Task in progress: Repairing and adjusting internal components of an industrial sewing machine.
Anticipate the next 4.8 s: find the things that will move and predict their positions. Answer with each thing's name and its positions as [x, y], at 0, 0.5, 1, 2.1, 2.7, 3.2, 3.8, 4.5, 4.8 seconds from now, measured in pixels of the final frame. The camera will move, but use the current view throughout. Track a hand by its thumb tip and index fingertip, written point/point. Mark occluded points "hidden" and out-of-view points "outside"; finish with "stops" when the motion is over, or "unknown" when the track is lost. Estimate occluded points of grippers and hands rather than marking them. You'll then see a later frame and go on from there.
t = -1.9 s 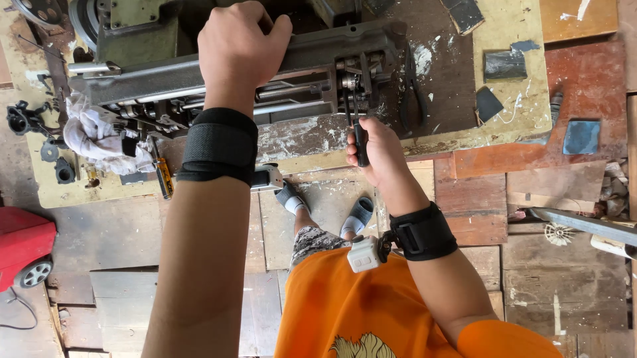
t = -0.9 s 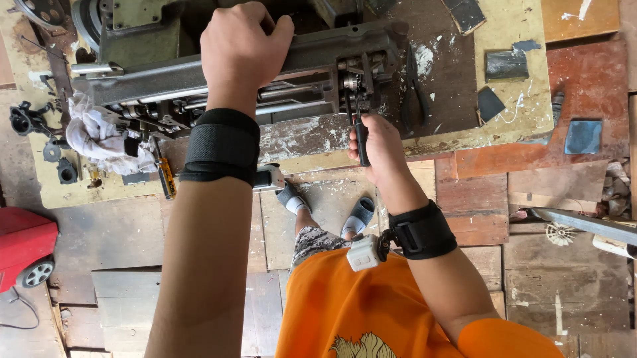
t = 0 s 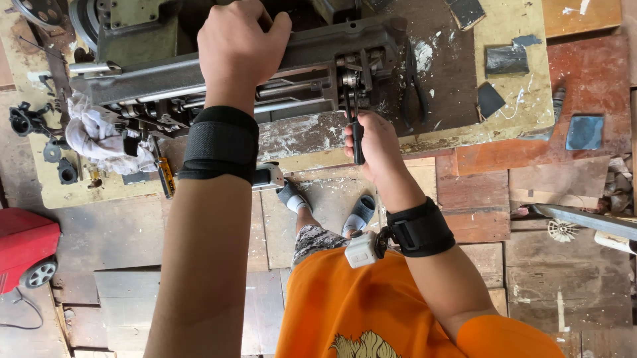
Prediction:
black-handled hex key tool: [357, 133] [358, 133] [357, 132] [360, 125] [369, 127] [356, 119] stops
left hand: [280, 13]/[268, 36] [278, 13]/[267, 34] [276, 12]/[265, 35] [281, 0]/outside [361, 130]/[361, 123] [360, 140]/[351, 133] [360, 134]/[362, 141] [357, 136]/[360, 133] [371, 144]/[366, 137]
right hand: [360, 114]/[349, 118] [360, 113]/[350, 114] [353, 113]/[352, 112] [362, 111]/[353, 111] [370, 105]/[368, 101] [357, 103]/[361, 97] [359, 102]/[350, 107] [362, 103]/[353, 112] [362, 101]/[356, 101]

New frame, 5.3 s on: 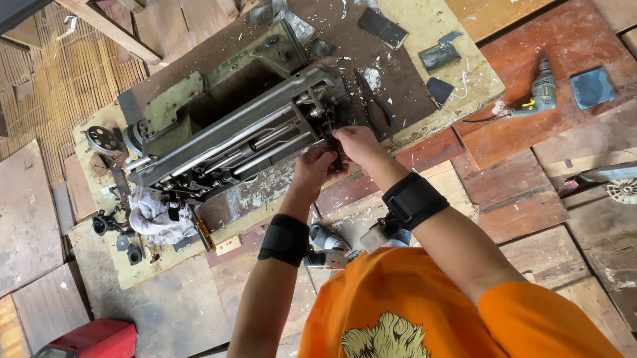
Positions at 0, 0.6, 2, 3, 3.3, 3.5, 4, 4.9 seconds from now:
left hand: [333, 153]/[340, 153] [344, 160]/[340, 160] [346, 161]/[334, 156] [347, 160]/[335, 155] [341, 161]/[335, 155] [346, 164]/[338, 161] [333, 161]/[341, 161] [346, 162]/[348, 164]

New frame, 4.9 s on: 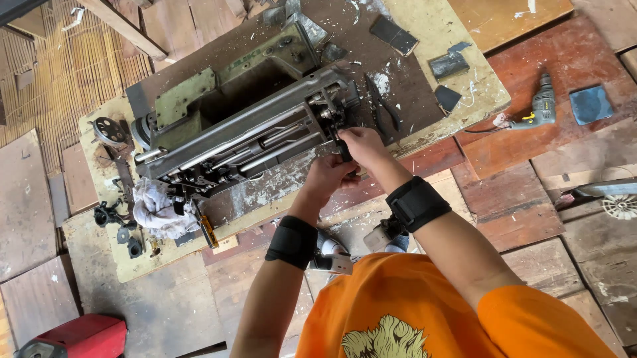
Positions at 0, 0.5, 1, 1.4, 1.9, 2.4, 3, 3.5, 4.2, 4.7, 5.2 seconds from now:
left hand: [353, 164]/[355, 165] [353, 163]/[348, 160] [357, 167]/[347, 168] [355, 161]/[349, 164] [354, 161]/[349, 164] [354, 161]/[351, 164] [358, 164]/[354, 161] [352, 161]/[352, 165] [355, 163]/[347, 161] [347, 158]/[330, 140] [358, 164]/[340, 151]

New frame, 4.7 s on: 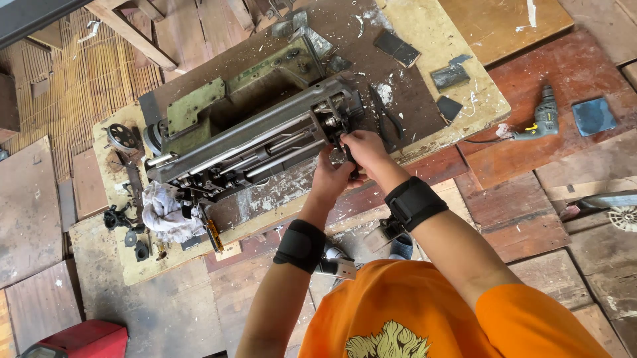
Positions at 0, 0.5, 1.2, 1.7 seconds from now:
left hand: [350, 164]/[334, 146] [361, 170]/[344, 158] [358, 169]/[346, 159] [347, 166]/[333, 143]

